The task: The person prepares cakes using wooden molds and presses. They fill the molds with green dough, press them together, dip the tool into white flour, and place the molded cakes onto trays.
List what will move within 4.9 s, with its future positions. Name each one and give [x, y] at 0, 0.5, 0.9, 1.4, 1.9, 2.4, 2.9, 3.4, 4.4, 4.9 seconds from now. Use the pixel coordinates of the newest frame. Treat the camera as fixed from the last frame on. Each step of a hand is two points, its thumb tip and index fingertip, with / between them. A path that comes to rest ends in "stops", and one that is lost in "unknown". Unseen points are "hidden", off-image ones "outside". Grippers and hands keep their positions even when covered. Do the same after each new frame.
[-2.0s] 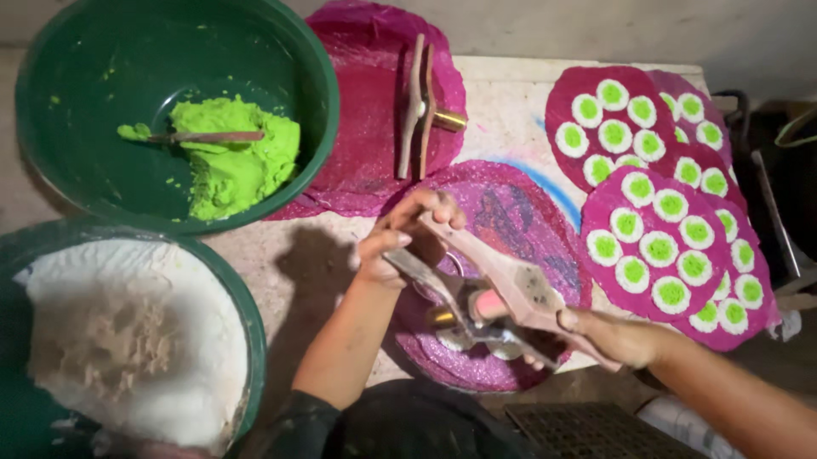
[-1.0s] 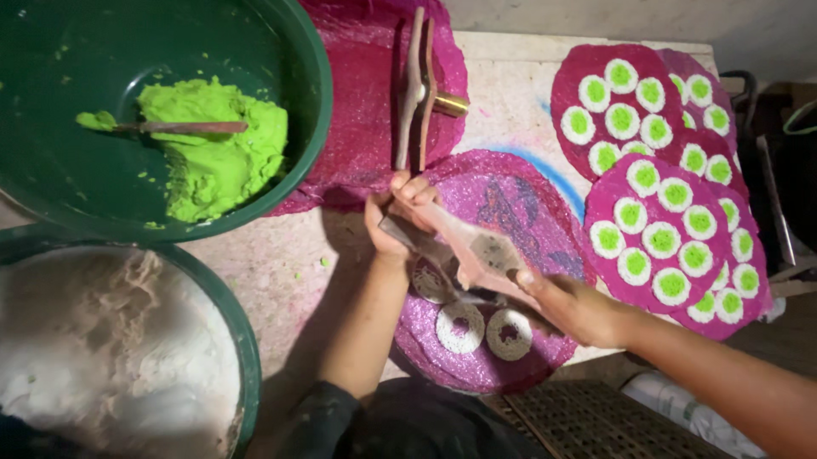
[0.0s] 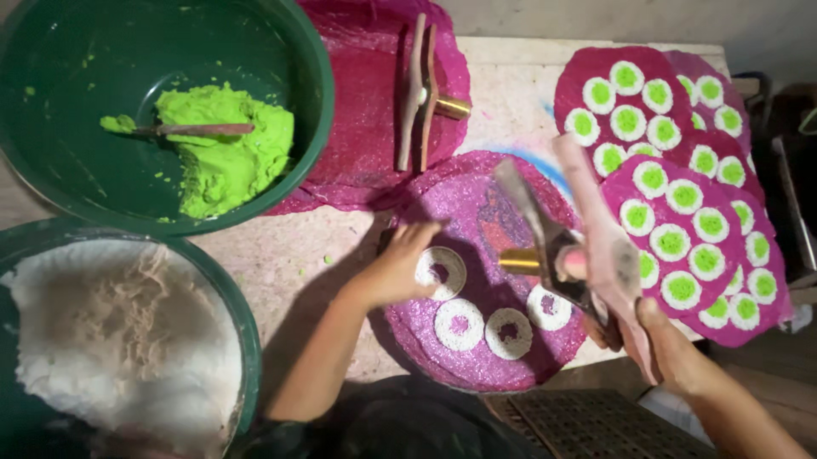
wooden dough press with dark lower handle: [585, 261] [612, 276] [523, 259] [456, 205] [468, 193] [468, 213] [616, 240] [664, 304] [504, 287] [508, 276]
thin ring mold: [439, 273] [452, 229] [445, 230] [445, 230] [445, 230] [445, 230] [448, 224] [501, 284] [494, 303] [494, 303]
left hand: [439, 288]/[441, 224] [450, 260]/[445, 187] [443, 194]/[493, 170] [357, 125]/[379, 139] [385, 125]/[398, 135] [390, 146]/[409, 154] [457, 250]/[438, 185] [503, 311]/[511, 243] [412, 202]/[438, 230] [422, 187]/[440, 218]
right hand: [650, 299]/[592, 295] [682, 329]/[598, 297] [568, 296]/[540, 314] [500, 215]/[511, 260] [504, 206]/[518, 208] [518, 229]/[523, 260] [664, 288]/[600, 297] [705, 364]/[629, 352] [546, 308]/[543, 327] [542, 298]/[545, 287]

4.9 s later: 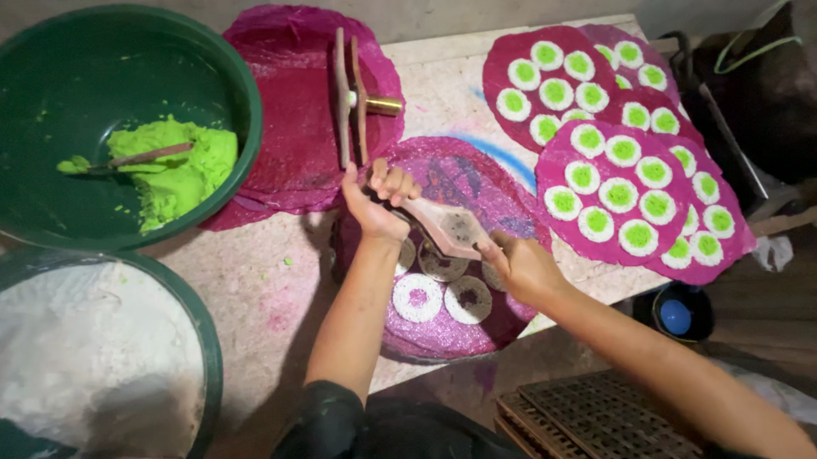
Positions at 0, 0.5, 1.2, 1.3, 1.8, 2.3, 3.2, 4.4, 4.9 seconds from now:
wooden dough press with dark lower handle: [447, 229] [535, 233] [614, 274] [620, 275] [640, 287] [514, 339] outside outside outside
thin ring mold: [443, 259] [449, 258] [460, 258] [461, 258] [468, 250] [445, 194] stops
long wooden spatula with white dough: hidden hidden hidden hidden hidden hidden hidden [174, 398] outside
left hand: [349, 162]/[373, 187] [438, 223]/[437, 213] [453, 286]/[443, 242] [462, 288]/[447, 236] [475, 280]/[456, 216] [533, 338]/[553, 267] outside outside outside
right hand: [481, 242]/[488, 237] [582, 254]/[575, 285] [649, 326]/[593, 331] [649, 326]/[593, 337] [669, 342]/[612, 342] [576, 400]/[593, 373] [190, 433]/[174, 406] [177, 401]/[169, 391] outside/[117, 458]

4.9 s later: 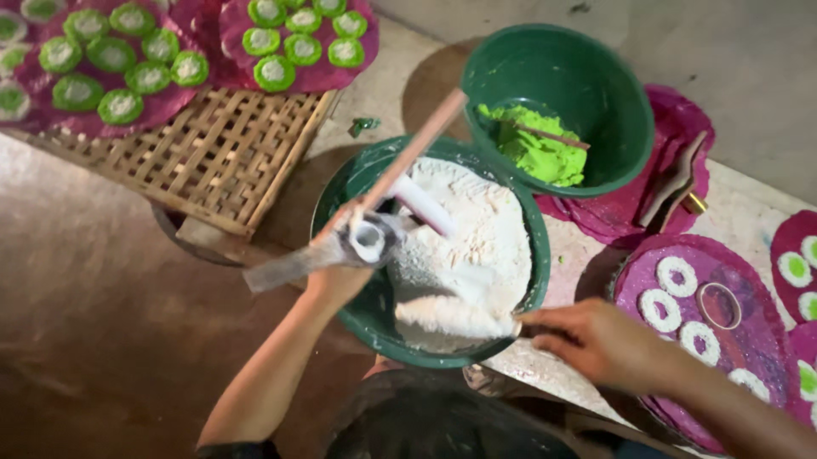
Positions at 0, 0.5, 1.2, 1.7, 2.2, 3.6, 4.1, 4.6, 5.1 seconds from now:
wooden dough press with dark lower handle: [368, 229] [384, 238] [397, 258] [387, 242] [376, 234] [395, 179] [630, 340] outside outside
long wooden spatula with white dough: [511, 321] [511, 250] [526, 219] [549, 272] [578, 269] [468, 281] [530, 336] [631, 424] hidden
left hand: [391, 232]/[374, 208] [427, 268]/[423, 234] [428, 276]/[411, 239] [407, 256]/[408, 239] [402, 246]/[403, 224] [410, 197]/[386, 148] [559, 362]/[588, 355] outside/[713, 451] outside
right hand: [538, 345]/[518, 324] [506, 271]/[487, 259] [518, 238]/[502, 228] [539, 289]/[517, 271] [556, 285]/[538, 267] [473, 303]/[469, 282] [796, 346]/[711, 262] outside outside/[802, 457]

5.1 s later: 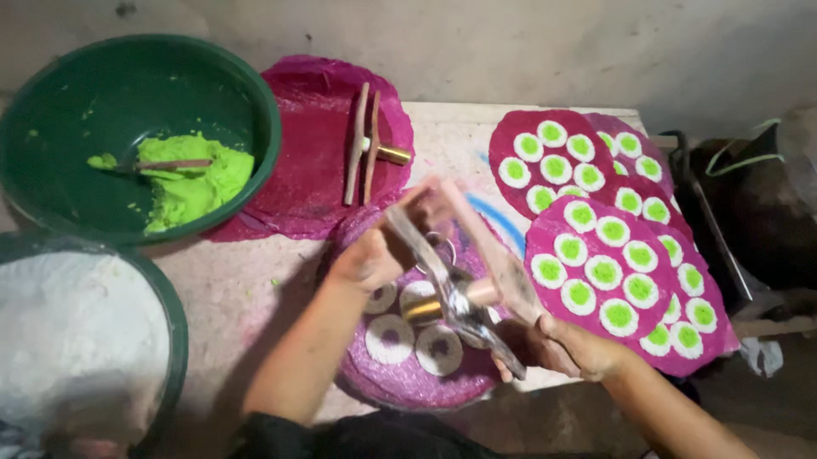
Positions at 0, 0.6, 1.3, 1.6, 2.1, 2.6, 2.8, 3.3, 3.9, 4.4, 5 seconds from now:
wooden dough press with dark lower handle: [472, 291] [454, 228] [456, 218] [444, 219] [550, 257] [629, 314] [656, 343] [642, 351] [520, 270] [508, 267] [491, 266]
thin ring mold: [434, 252] [434, 252] [434, 252] [434, 252] [439, 251] [455, 253] [461, 252] [495, 272] [480, 285] stops
left hand: [395, 269]/[451, 208] [383, 166]/[394, 167] [388, 160]/[403, 164] [379, 153]/[393, 158] [455, 246]/[440, 221] [466, 279]/[456, 211] [470, 281]/[456, 214] [483, 302]/[477, 290] [452, 186]/[470, 203] [444, 205]/[452, 217] [439, 196]/[448, 210]
right hand: [548, 318]/[491, 336] [501, 237]/[495, 266] [491, 234]/[498, 268] [480, 242]/[485, 280] [588, 278]/[553, 300] [671, 355]/[598, 344] [696, 397]/[619, 371] [684, 404]/[616, 375] [557, 290]/[553, 335] [539, 284]/[549, 324] [523, 285]/[527, 318]

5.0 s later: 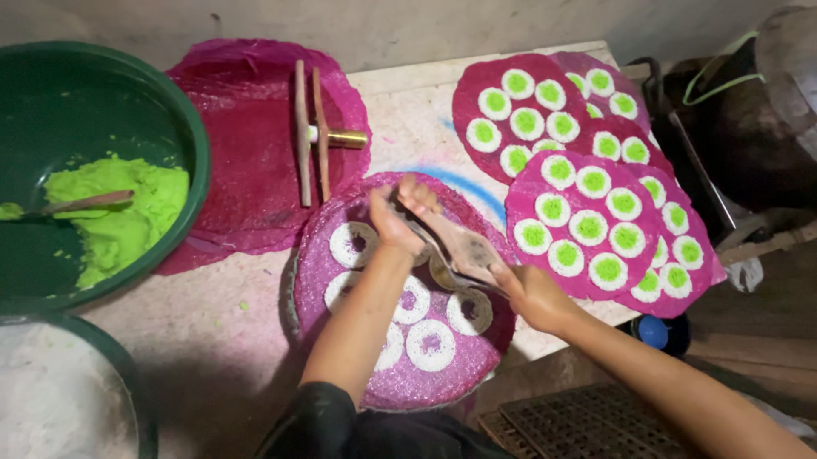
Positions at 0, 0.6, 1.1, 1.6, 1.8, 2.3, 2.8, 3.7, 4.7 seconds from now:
wooden dough press with dark lower handle: [457, 252] [601, 268] [533, 177] [413, 118] [403, 117] stops
brown wooden dough press with brass nozzle: [313, 134] [313, 134] [313, 134] [313, 134] [313, 134] [291, 93] [362, 263] [350, 240] [375, 229]
thin ring mold: [451, 269] [454, 265] [332, 249] [262, 402] [258, 403] [236, 403] stops
left hand: [390, 181]/[402, 196] [450, 299]/[460, 225] [352, 288]/[301, 208] [288, 421]/[218, 380] [288, 419]/[224, 377] [267, 340]/[227, 308] [249, 199]/[270, 218] [226, 188]/[246, 199] [314, 308]/[314, 291]
right hand: [496, 264]/[506, 295] [629, 308]/[576, 316] [552, 218]/[530, 238] [413, 152]/[443, 133] [363, 138]/[389, 120] [289, 146]/[309, 135] [400, 262]/[419, 300] [398, 237]/[414, 276] [419, 243]/[423, 284]

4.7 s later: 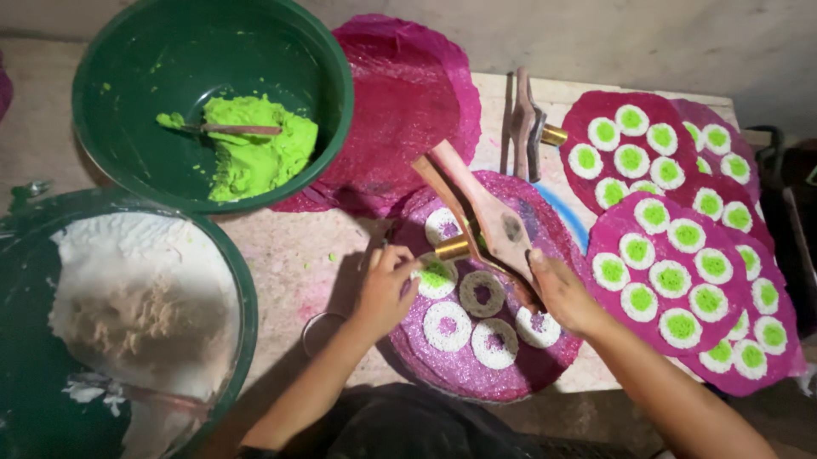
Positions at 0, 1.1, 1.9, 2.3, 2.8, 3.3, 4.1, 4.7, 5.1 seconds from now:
brown wooden dough press with brass nozzle: [492, 229] [464, 214] [527, 224] [530, 215] [585, 210] outside outside outside [10, 336]
left hand: [415, 283]/[418, 269] [420, 130]/[423, 154] [482, 150]/[482, 171] [494, 185]/[498, 199] [475, 275]/[502, 237] outside outside [5, 358]/outside [29, 348]/outside
right hand: [536, 253]/[523, 292] [496, 222]/[497, 253] [561, 242]/[554, 264] [575, 245]/[568, 266] [607, 251]/[586, 267] outside [54, 316]/[16, 317] [168, 248]/[149, 197] [285, 94]/[293, 57]

